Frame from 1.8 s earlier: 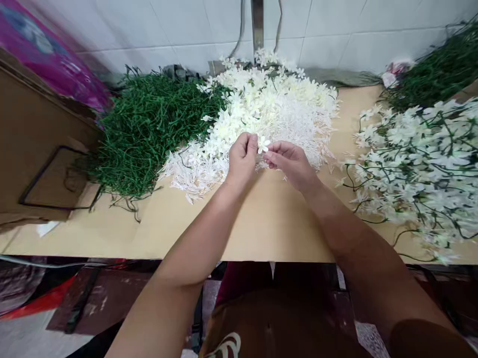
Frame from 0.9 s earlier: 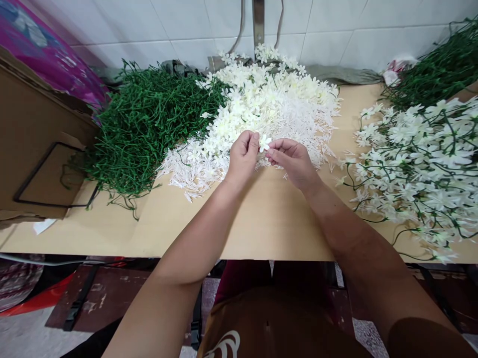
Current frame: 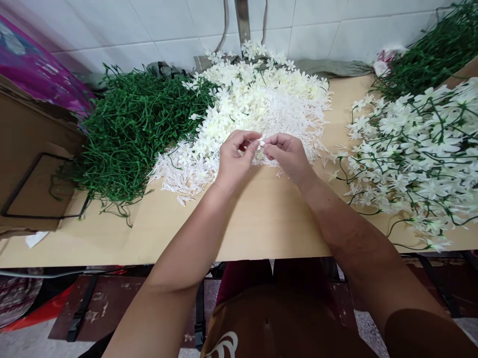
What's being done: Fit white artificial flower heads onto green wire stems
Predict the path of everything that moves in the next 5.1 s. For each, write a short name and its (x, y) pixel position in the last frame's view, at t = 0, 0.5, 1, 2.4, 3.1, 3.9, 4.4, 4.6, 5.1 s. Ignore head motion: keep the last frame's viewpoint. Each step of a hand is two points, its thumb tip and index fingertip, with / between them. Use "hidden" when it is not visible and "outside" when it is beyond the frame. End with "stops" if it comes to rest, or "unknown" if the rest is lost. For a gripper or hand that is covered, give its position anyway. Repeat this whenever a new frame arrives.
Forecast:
left hand: (265, 140)/(262, 139) (262, 136)/(256, 137) (264, 137)/(258, 139) (260, 139)/(256, 141) (263, 138)/(260, 140) (265, 139)/(255, 147) stops
right hand: (263, 146)/(265, 149) (258, 147)/(260, 149) (258, 146)/(261, 147) (259, 149)/(260, 149) (257, 148)/(260, 147) (255, 149)/(260, 150) (256, 149)/(261, 150) (256, 149)/(261, 150) (251, 155)/(260, 150)

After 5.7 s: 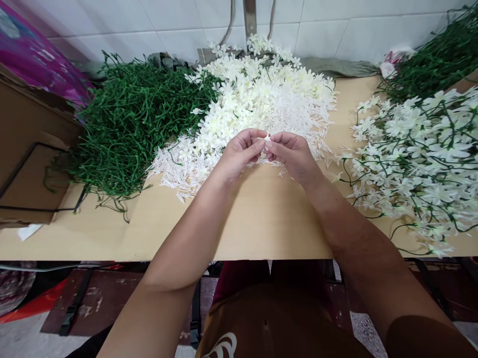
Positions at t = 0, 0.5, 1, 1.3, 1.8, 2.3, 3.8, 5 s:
white artificial flower head: (267, 139) (264, 142) (263, 146) stops
left hand: (272, 140)/(266, 138) (271, 138)/(259, 142) (270, 138)/(257, 145) stops

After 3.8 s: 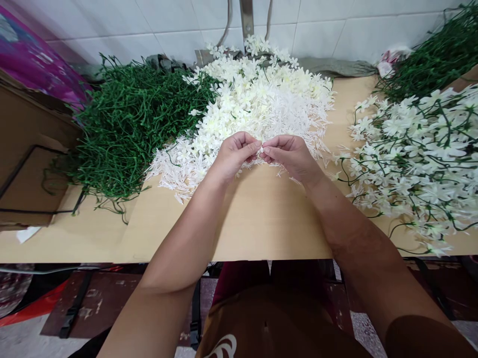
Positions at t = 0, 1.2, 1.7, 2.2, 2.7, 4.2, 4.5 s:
left hand: (268, 143)/(256, 148) (267, 144)/(255, 148) (267, 144)/(256, 148) (268, 145)/(255, 148) (267, 144)/(256, 148) (216, 120)/(203, 108) (266, 138)/(255, 145)

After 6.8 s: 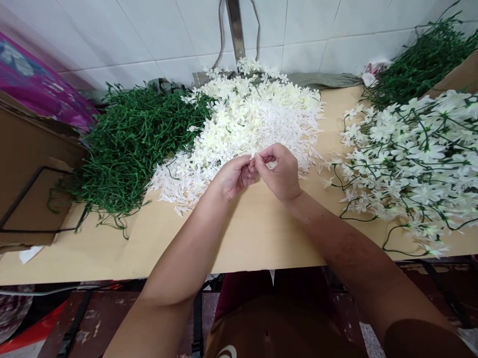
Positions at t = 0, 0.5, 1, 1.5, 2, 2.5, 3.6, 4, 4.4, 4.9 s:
white artificial flower head: (253, 156) (252, 157) (254, 155) (256, 154) (262, 154) (258, 160) (252, 167) (250, 169) (251, 168) (247, 177)
green wire stem: hidden hidden hidden hidden hidden hidden (202, 203) (194, 192) (223, 213) (243, 203)
left hand: (255, 156)/(252, 165) (252, 156)/(245, 166) (252, 154)/(248, 159) (256, 152)/(251, 154) (207, 170)/(213, 170) (176, 174)/(180, 173) (193, 186)/(187, 189) (179, 175)/(177, 180) (223, 190)/(219, 193) (251, 181)/(244, 182)
right hand: (258, 155)/(261, 162) (256, 157)/(258, 162) (254, 155)/(258, 159) (254, 156)/(262, 152) (258, 153)/(265, 155) (254, 160)/(260, 160) (249, 168)/(255, 166) (248, 168)/(254, 169) (248, 169)/(254, 169) (241, 177)/(251, 173)

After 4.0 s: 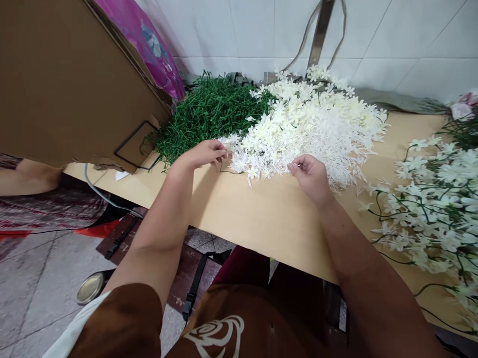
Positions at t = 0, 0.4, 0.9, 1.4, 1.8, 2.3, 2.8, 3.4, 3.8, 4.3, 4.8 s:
white artificial flower head: (290, 166) (290, 166) (285, 171) (286, 170) (283, 174) (279, 175) (284, 171) (282, 176) (280, 173) (275, 177) (276, 180)
green wire stem: (234, 171) (252, 196) (273, 193) (262, 192) (264, 194) (260, 191) (264, 193) (259, 192) (255, 191) (253, 192) (251, 195)
left hand: (228, 153)/(225, 156) (258, 177)/(254, 178) (287, 176)/(280, 176) (289, 171)/(279, 178) (284, 175)/(277, 181) (282, 176)/(276, 181) (282, 173)/(279, 181) (281, 174)/(273, 184) (282, 173)/(272, 182) (284, 177)/(268, 183) (281, 179)/(267, 186)
right hand: (287, 165)/(292, 167) (287, 166)/(293, 167) (282, 169)/(289, 170) (285, 170)/(291, 171) (275, 174)/(288, 175) (272, 175)/(285, 175) (279, 172)/(287, 172) (274, 177)/(286, 177) (273, 174)/(286, 174) (270, 180)/(282, 178) (267, 184)/(280, 182)

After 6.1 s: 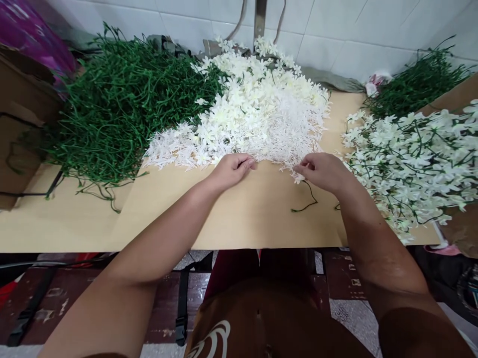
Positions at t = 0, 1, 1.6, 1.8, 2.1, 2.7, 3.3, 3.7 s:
white artificial flower head: hidden hidden hidden hidden (263, 152) (275, 150) (274, 155) (273, 155)
left hand: (254, 162)/(254, 170) (263, 158)/(265, 152) (281, 148)/(271, 148) (269, 150)/(265, 148) (265, 156)/(262, 151) (280, 147)/(269, 153) (280, 150)/(269, 152) (274, 147)/(269, 153)
right hand: (296, 168)/(301, 174) (273, 153)/(274, 152) (276, 151)/(278, 152) (283, 145)/(285, 147) (282, 145)/(284, 148) (277, 150)/(281, 151) (274, 153)/(277, 154) (275, 154)/(278, 155)

